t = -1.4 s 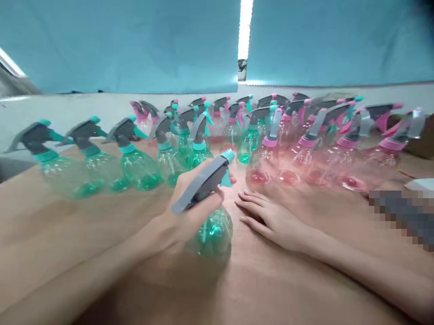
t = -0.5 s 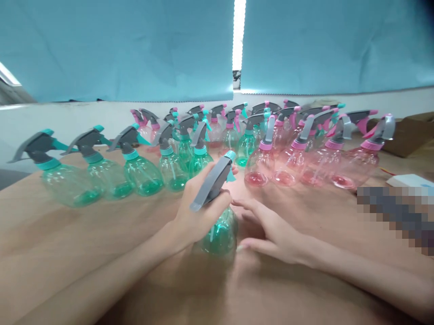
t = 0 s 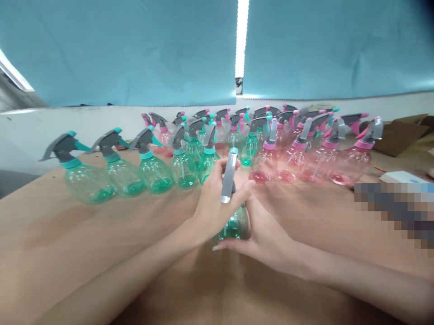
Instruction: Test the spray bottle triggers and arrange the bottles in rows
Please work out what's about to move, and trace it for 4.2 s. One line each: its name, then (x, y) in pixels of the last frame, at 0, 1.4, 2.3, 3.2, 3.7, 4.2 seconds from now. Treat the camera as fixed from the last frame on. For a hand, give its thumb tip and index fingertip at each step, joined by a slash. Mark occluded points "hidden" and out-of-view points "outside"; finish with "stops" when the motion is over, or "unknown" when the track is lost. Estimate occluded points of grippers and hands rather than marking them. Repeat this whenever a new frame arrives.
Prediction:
green spray bottle with grey head: (231, 204) (237, 161) (245, 154) stops
pink spray bottle with grey head: (265, 157) (265, 157) (265, 157) (269, 155) (274, 188) (252, 219)
left hand: (250, 183)/(241, 168) (228, 224)/(235, 204) (230, 206)/(232, 197) (238, 187)/(237, 182) (262, 182)/(253, 167) (259, 189)/(259, 172)
right hand: (216, 245)/(225, 190) (230, 172)/(241, 153) (272, 166)/(272, 161) (258, 163)/(267, 157) (259, 201)/(265, 169) (231, 251)/(236, 199)

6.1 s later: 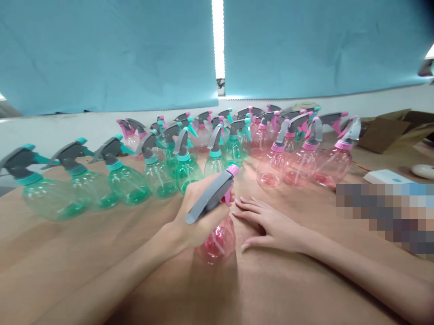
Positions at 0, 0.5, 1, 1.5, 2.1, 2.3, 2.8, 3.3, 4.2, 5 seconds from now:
pink spray bottle with grey head: (216, 222) (217, 220) (216, 221) (216, 220) (217, 220) (218, 218) (219, 217) (218, 217) (219, 212) (219, 213)
left hand: (223, 204)/(225, 205) (226, 203)/(237, 187) (227, 201)/(237, 188) (228, 201)/(239, 185) (233, 205)/(241, 182) (231, 202)/(236, 173) (233, 205)/(241, 189) (226, 208)/(237, 185) (227, 201)/(236, 176) (229, 198)/(234, 183)

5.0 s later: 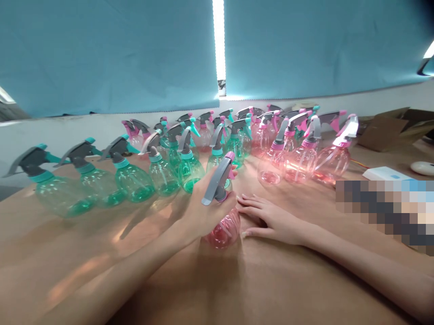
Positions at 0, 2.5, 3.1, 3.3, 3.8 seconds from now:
left hand: (231, 193)/(236, 178) (231, 195)/(236, 176) (235, 192)/(239, 165) (234, 194)/(238, 169) (237, 195)/(240, 171)

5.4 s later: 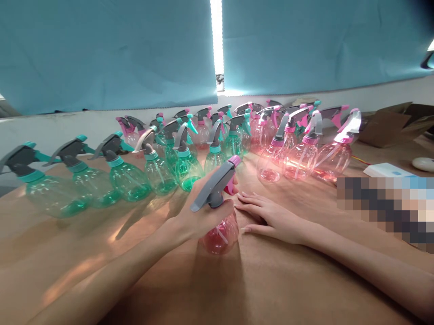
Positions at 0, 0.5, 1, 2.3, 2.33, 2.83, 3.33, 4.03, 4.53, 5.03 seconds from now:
pink spray bottle with grey head: hidden (218, 208) (219, 208) (220, 207) (220, 207) (218, 209) (219, 209) (233, 203) (264, 191) (254, 185)

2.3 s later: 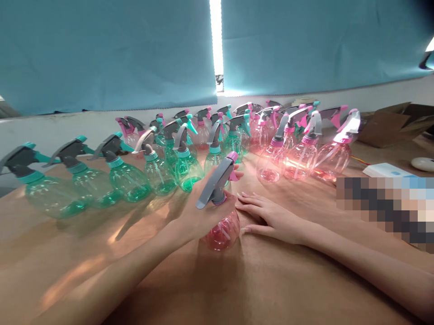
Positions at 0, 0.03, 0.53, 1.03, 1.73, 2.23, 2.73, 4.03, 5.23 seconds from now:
pink spray bottle with grey head: (220, 208) (220, 208) (218, 209) (219, 209) (234, 203) (266, 191) (255, 185) (244, 156) (244, 156)
pink spray bottle with grey head: (273, 154) (273, 154) (273, 154) (273, 154) (273, 154) (273, 154) (273, 154) (273, 154) (282, 172)
left hand: (234, 198)/(240, 177) (234, 198)/(240, 178) (231, 201)/(236, 183) (231, 199)/(239, 181) (244, 188)/(247, 167) (284, 175)/(273, 153) (274, 185)/(254, 145) (231, 207)/(231, 199) (267, 191)/(260, 183)
right hand: (245, 233)/(235, 205) (245, 233)/(235, 205) (245, 233)/(234, 206) (245, 233)/(234, 205) (251, 246)/(237, 200) (259, 223)/(259, 187) (251, 198)/(250, 174) (258, 164)/(264, 145) (276, 179)/(285, 166)

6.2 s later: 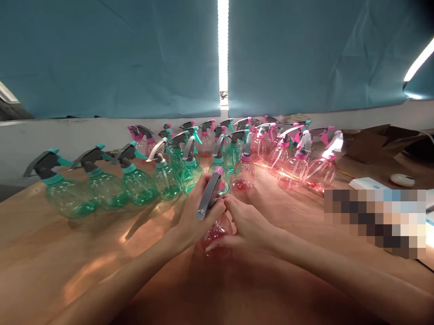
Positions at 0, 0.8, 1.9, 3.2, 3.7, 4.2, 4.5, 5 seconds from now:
left hand: (221, 201)/(223, 189) (217, 204)/(214, 201) (221, 203)/(221, 190) (222, 202)/(220, 192) (217, 204)/(212, 203) unknown
right hand: (208, 245)/(217, 217) (240, 235)/(232, 209) stops

